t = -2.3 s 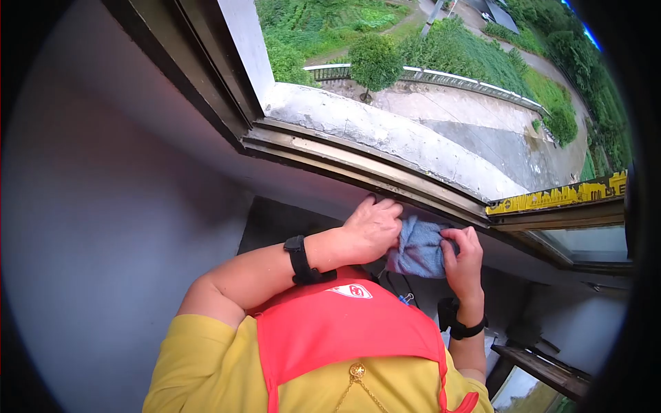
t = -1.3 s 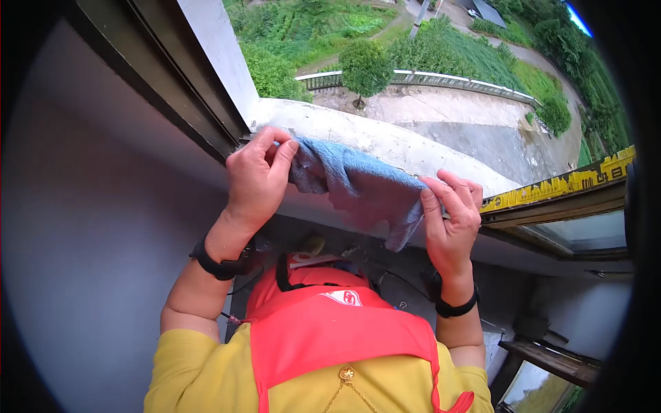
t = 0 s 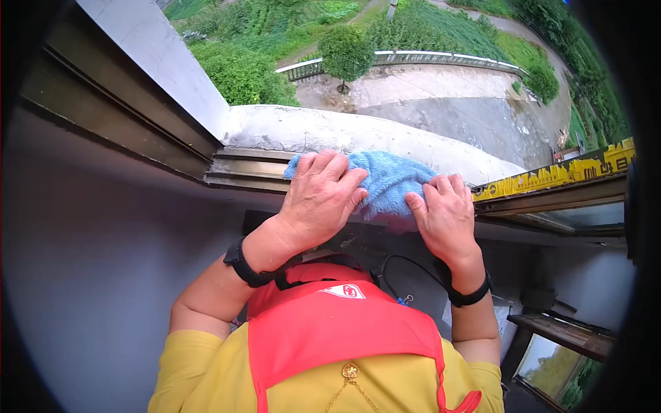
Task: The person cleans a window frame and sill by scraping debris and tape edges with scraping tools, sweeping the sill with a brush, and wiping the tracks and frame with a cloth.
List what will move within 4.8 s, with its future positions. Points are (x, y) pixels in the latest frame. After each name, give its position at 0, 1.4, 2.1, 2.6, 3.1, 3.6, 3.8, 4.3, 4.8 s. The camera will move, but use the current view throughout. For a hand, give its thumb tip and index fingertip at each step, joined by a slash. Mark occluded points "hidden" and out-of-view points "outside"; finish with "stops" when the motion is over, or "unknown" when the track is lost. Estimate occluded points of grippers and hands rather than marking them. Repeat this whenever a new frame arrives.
blue cloth: (384, 183) (433, 266) (383, 184) (347, 172) (302, 154) (408, 255) (421, 253) (311, 205) (373, 198)
left hand: (361, 192)/(363, 175) (374, 252)/(397, 232) (308, 180)/(314, 170) (302, 176)/(294, 170) (296, 151)/(278, 158) (379, 249)/(376, 239) (375, 242)/(377, 232) (232, 202)/(241, 186) (305, 203)/(294, 186)
right hand: (406, 198)/(427, 197) (481, 257)/(480, 246) (422, 210)/(430, 199) (342, 208)/(372, 195) (302, 194)/(305, 182) (449, 256)/(451, 241) (463, 257)/(464, 243) (391, 227)/(381, 221) (425, 224)/(442, 211)

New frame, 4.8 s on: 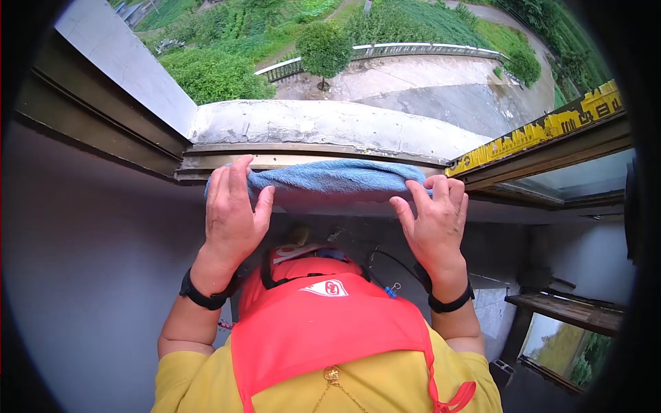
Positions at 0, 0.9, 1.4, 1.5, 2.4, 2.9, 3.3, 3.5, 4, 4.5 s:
blue cloth: (336, 178) (221, 174) (343, 230) (365, 239) (372, 215) (330, 220) (333, 214) (366, 194) (365, 190) (305, 185)
left hand: (267, 189)/(254, 173) (210, 166)/(205, 170) (330, 251)/(321, 240) (339, 241)/(327, 233) (340, 206)/(337, 203) (356, 218)/(366, 198) (308, 194)/(296, 154) (262, 177)/(251, 150) (275, 183)/(275, 172) (230, 155)/(230, 147)
right hand: (395, 202)/(413, 186) (229, 198)/(240, 187) (358, 227)/(358, 219) (383, 231)/(387, 230) (433, 204)/(449, 193) (330, 238)/(337, 212) (401, 234)/(399, 230) (462, 235)/(465, 236) (434, 186)/(444, 199) (326, 183)/(355, 193)

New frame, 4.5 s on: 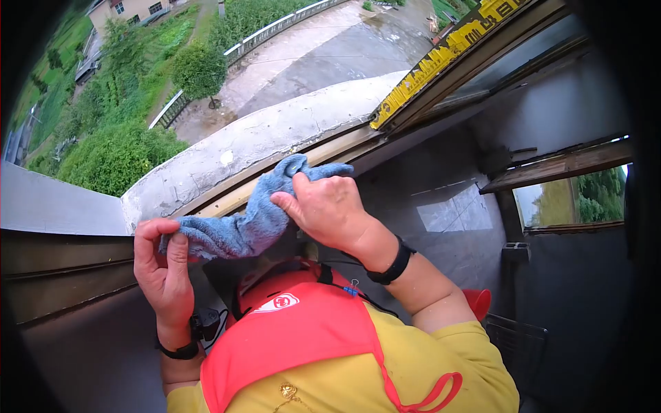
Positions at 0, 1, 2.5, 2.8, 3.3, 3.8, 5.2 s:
blue cloth: (258, 217) (297, 187) (226, 252) (230, 249) (233, 253) (222, 259) (243, 263)
left hand: (179, 233)/(174, 226) (226, 219)/(223, 212) (185, 262)/(158, 269) (193, 269)/(158, 265) (190, 262)/(174, 253) (155, 273)/(145, 263) (179, 299)/(177, 299)
right hand: (274, 201)/(303, 194) (359, 151)/(373, 156) (278, 208)/(304, 190) (277, 205)/(303, 188) (274, 202)/(297, 190) (273, 198)/(292, 197) (310, 192)/(326, 196)

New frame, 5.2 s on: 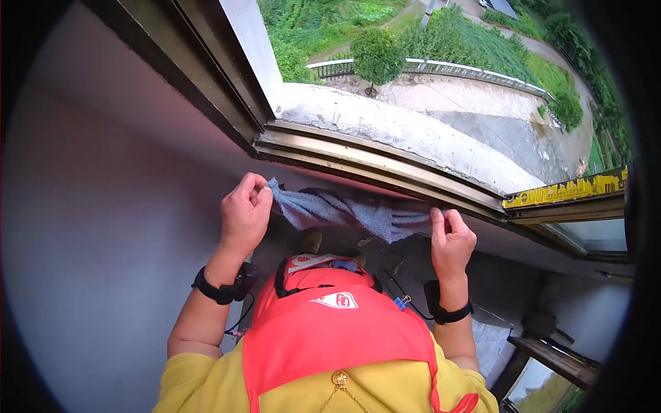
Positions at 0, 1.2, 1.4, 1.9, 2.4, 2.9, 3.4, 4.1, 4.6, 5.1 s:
blue cloth: (346, 213) (383, 145) (363, 137) (311, 190) (307, 188) (314, 188) (260, 163) (244, 152) (243, 168) (261, 159)
left hand: (266, 190)/(263, 189) (388, 200)/(405, 174) (339, 208)/(328, 171) (314, 229)/(322, 221) (317, 243)/(325, 233) (303, 221)/(313, 216) (268, 195)/(276, 186) (265, 207)/(274, 192) (270, 204)/(282, 194) (270, 188)/(272, 164)
right hand: (436, 209)/(442, 223) (383, 159)/(398, 130) (360, 133)/(358, 113) (266, 182)/(268, 148) (274, 177)/(278, 150) (307, 153)/(317, 144) (271, 144)/(272, 138) (247, 108)/(242, 92) (253, 138)/(247, 126) (275, 126)/(259, 106)

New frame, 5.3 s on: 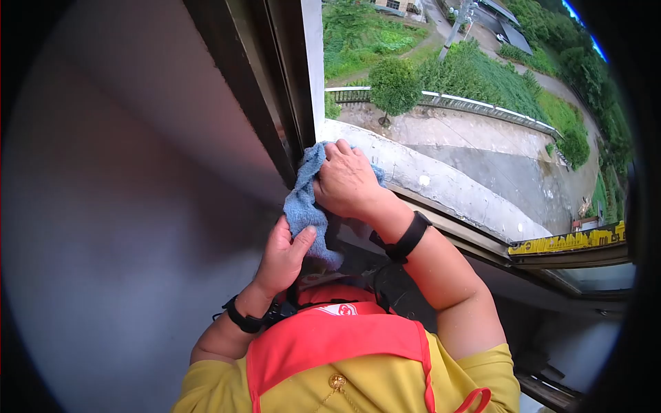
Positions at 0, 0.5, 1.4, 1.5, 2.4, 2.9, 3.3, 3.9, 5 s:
blue cloth: (308, 201) (333, 213) (334, 208) (325, 207) (357, 210) (363, 184) (405, 197) (434, 216) (393, 187)
left hand: (312, 226)/(314, 206) (327, 253)/(329, 231) (334, 263)/(338, 245) (329, 263)/(333, 244) (330, 260)/(336, 252) (347, 185)/(338, 165) (410, 221)/(396, 202) (402, 217)/(383, 213) (406, 205)/(398, 164)
right hand: (323, 180)/(325, 171) (346, 183)/(348, 173) (344, 211)/(326, 173) (339, 213)/(319, 171) (367, 217)/(367, 190) (393, 202)/(403, 179) (435, 232)/(444, 204) (483, 233)/(490, 225) (397, 204)/(397, 209)

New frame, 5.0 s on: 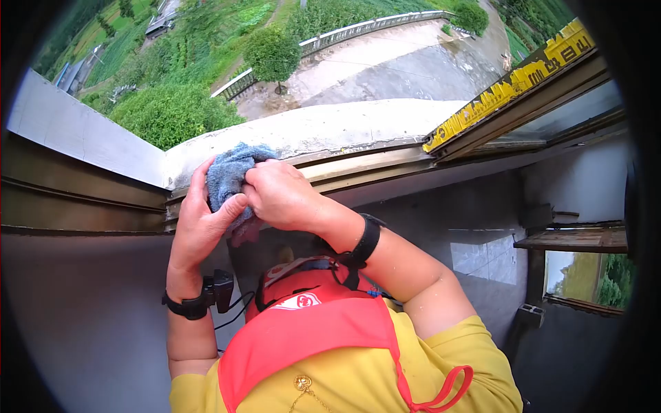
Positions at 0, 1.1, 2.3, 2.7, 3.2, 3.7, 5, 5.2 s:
blue cloth: (231, 180) (362, 232) (207, 180) (230, 189) (322, 237) (244, 213) (259, 199) (248, 245)
left hand: (244, 192)/(221, 155) (326, 238)/(300, 228) (193, 191)/(183, 186) (231, 186)/(213, 163) (272, 249)/(284, 241) (217, 221)/(194, 224) (236, 217)/(235, 214) (243, 259)/(236, 240)
right hand: (250, 191)/(258, 192) (411, 198)/(417, 192) (204, 240)/(213, 213) (243, 233)/(243, 197) (370, 232)/(371, 203) (292, 229)/(290, 209) (252, 224)/(262, 203) (270, 265)/(250, 240)

